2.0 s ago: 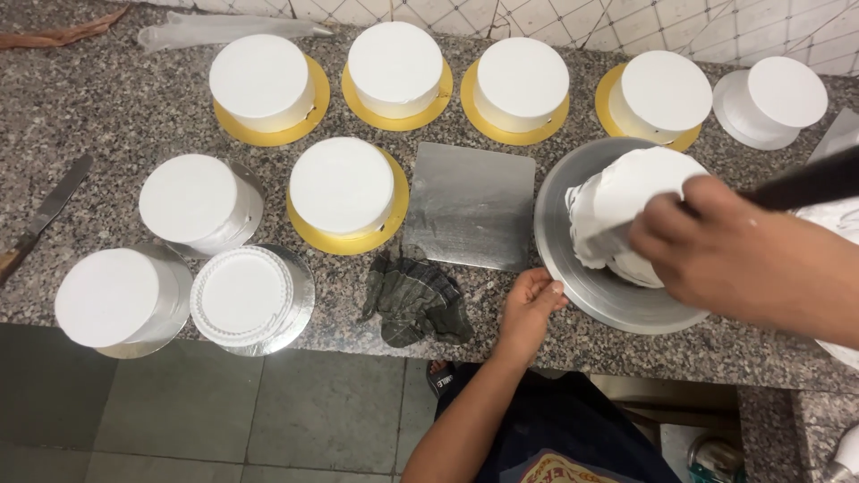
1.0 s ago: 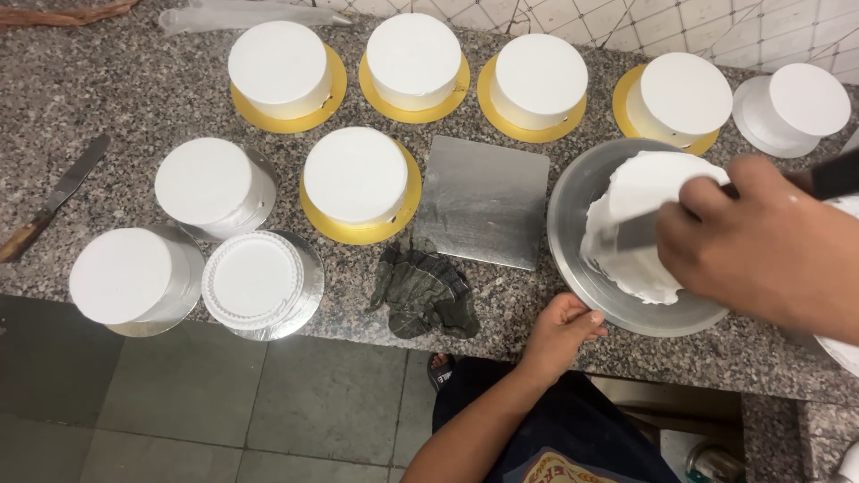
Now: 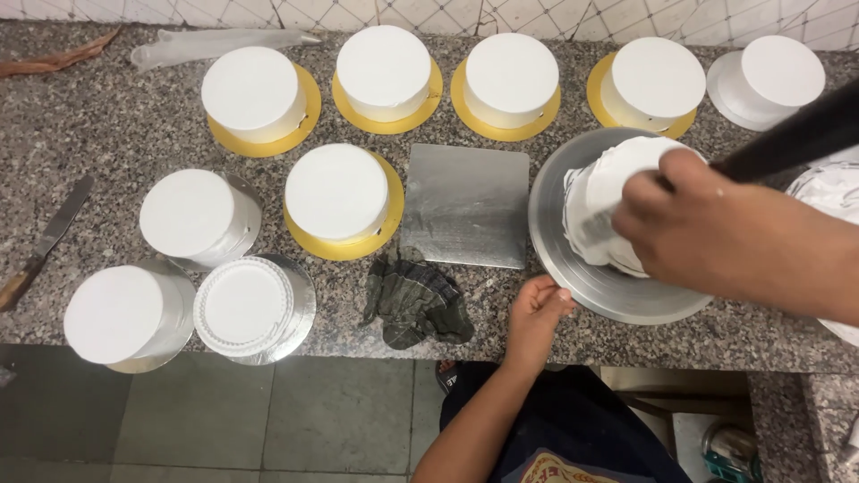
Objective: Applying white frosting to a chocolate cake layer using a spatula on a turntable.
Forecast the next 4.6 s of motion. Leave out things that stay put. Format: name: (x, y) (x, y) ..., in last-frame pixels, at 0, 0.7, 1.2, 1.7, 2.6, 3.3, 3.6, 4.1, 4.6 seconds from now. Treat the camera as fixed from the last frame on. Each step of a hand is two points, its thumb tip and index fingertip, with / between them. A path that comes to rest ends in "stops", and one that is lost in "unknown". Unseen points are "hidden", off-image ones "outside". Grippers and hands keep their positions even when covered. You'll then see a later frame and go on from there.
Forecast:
black-handled icing spatula: (718, 172) outside outside outside outside outside outside (725, 230) (735, 210)
round metal turntable: (628, 227) (622, 222) (594, 225) (571, 236) (572, 237) (589, 232) (610, 231) (635, 226) (639, 235)
left hand: (566, 292)/(563, 279) (562, 295)/(556, 283) (534, 296)/(530, 286) (514, 303)/(510, 289) (509, 296)/(504, 284) (520, 291)/(518, 280) (534, 289)/(533, 282) (574, 296)/(577, 288) (567, 290)/(569, 282)
right hand: (717, 246)/(707, 227) outside outside outside outside outside outside (784, 253)/(726, 217) (730, 260)/(717, 237)

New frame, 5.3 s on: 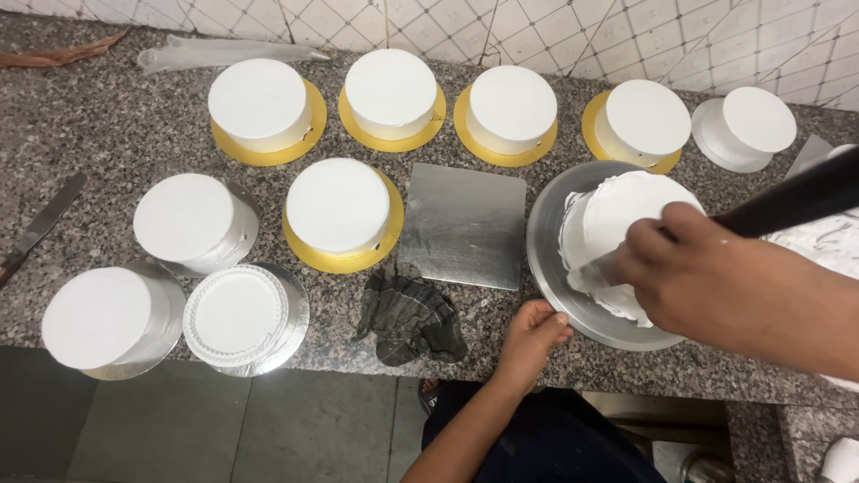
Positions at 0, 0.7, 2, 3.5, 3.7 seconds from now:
black-handled icing spatula: (718, 225) (719, 216) (721, 217) outside (830, 471)
round metal turntable: (625, 256) (627, 255) (625, 256) (522, 252) (519, 260)
partly frosted chocolate cake: (636, 241) (638, 240) (636, 240) (653, 230) (653, 230)
left hand: (565, 317)/(565, 313) (566, 316)/(567, 312) (561, 314)/(558, 303) (467, 322)/(463, 313) (466, 326)/(462, 314)
right hand: (706, 288)/(706, 270) (698, 280)/(691, 257) (705, 281)/(694, 261) outside (837, 477)/(813, 477)

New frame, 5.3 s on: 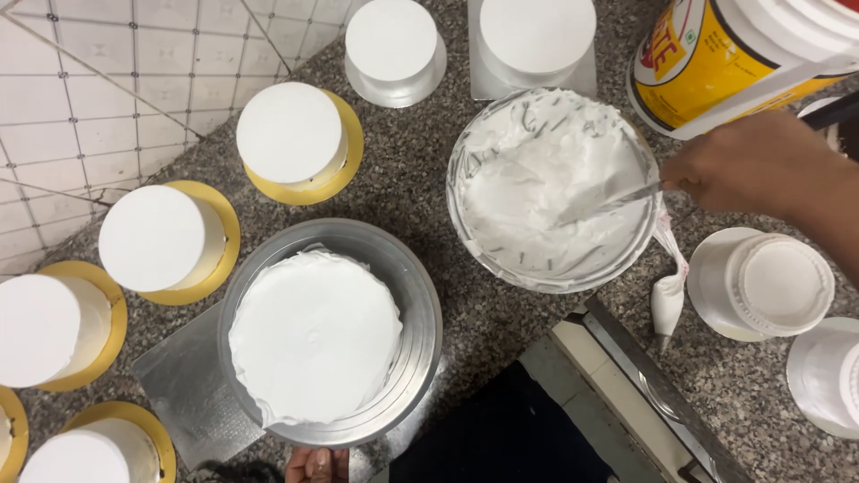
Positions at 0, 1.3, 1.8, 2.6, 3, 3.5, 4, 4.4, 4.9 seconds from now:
black-handled icing spatula: (685, 178) (322, 320) (275, 358) (231, 371) (246, 362) (272, 362) (255, 349) (246, 349) (166, 343)
partly frosted chocolate cake: (315, 337) (315, 337) (314, 326) (319, 321) (319, 319) (318, 316) (322, 310) (323, 306) (349, 297)
right hand: (696, 194)/(675, 193) (370, 331)/(320, 331) (313, 396)/(288, 383) (278, 412)/(254, 398) (303, 406)/(274, 399) (318, 406)/(292, 388) (298, 384)/(284, 379) (302, 403)/(281, 389) (226, 385)/(208, 376)

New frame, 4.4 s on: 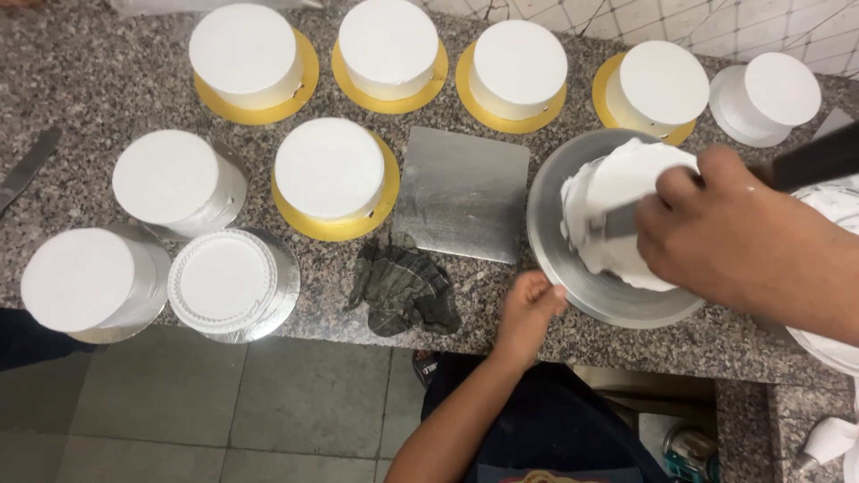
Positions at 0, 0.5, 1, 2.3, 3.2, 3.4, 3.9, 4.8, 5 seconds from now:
black-handled icing spatula: (732, 184) (734, 128) (732, 131) (731, 175) outside outside outside (848, 316) (783, 237)
round metal turntable: (627, 228) (629, 233) (634, 233) (631, 238) (614, 233) (604, 237) (598, 236) (612, 239) (622, 228)
left hand: (560, 286)/(558, 278) (587, 316)/(592, 319) (574, 301)/(579, 302) (569, 301)/(568, 293) (547, 301)/(543, 290) (538, 299)/(536, 293) (533, 297)/(529, 292) (525, 289)/(523, 280) (555, 299)/(552, 289)
right hand: (709, 255)/(684, 233) (702, 193)/(696, 175) (698, 204)/(694, 194) (703, 243)/(705, 228) outside outside (851, 351)/(843, 342) outside/(858, 313) (839, 266)/(811, 233)

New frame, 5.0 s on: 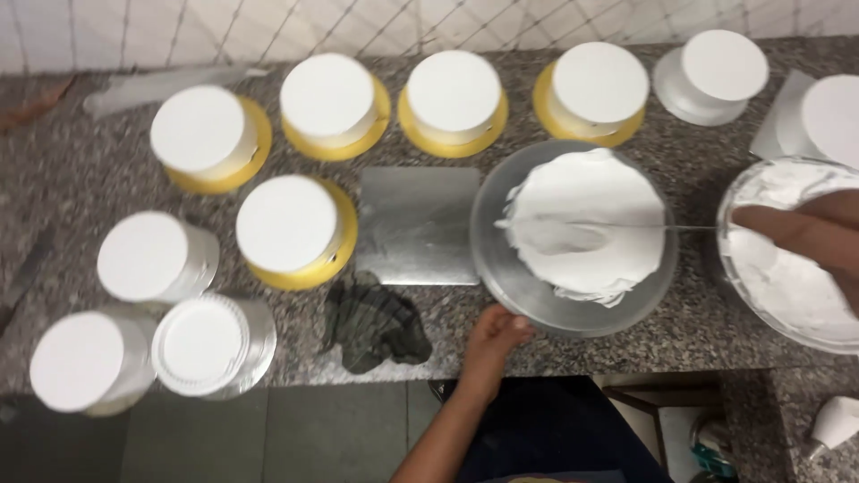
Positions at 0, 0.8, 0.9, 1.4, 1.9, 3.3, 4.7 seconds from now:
black-handled icing spatula: (718, 228) (583, 179) (590, 206) (597, 203) (582, 200) (587, 199) (596, 224)
left hand: (520, 320)/(520, 308) (526, 325)/(530, 314) (525, 324)/(530, 317) (525, 325)/(531, 322) (544, 337)/(552, 328) (516, 312)/(521, 306) (512, 311)/(516, 302)
right hand: (776, 249)/(741, 221) (587, 250)/(583, 229) (590, 248)/(567, 229) (600, 251)/(569, 235) (586, 247)/(571, 229) (596, 261)/(586, 250) (596, 268)/(597, 256)

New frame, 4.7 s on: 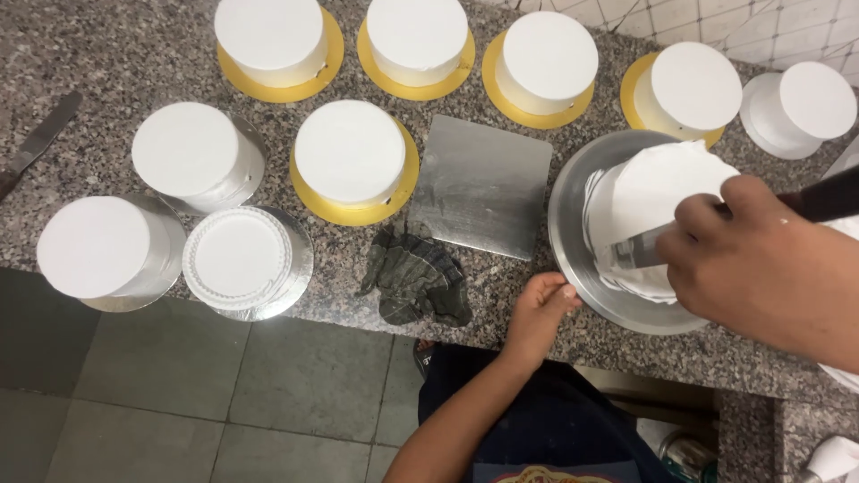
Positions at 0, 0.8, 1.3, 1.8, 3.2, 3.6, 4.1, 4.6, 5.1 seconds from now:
black-handled icing spatula: (745, 219) (728, 193) (736, 160) (742, 207) (743, 217) (744, 213) (760, 242) (760, 252) (765, 261)
left hand: (576, 292)/(576, 284) (579, 296)/(579, 288) (598, 311)/(599, 304) (574, 291)/(576, 282) (585, 305)/(584, 296) (598, 316)/(595, 307) (561, 269)/(544, 248) (597, 309)/(582, 278) (566, 277)/(540, 251)
right hand: (730, 264)/(733, 252) (727, 239)/(732, 220) (713, 220)/(711, 206) (720, 259)/(723, 245) (730, 271)/(726, 255) (731, 275)/(729, 261) (732, 292)/(748, 272) (731, 311)/(759, 293) (733, 313)/(753, 294)

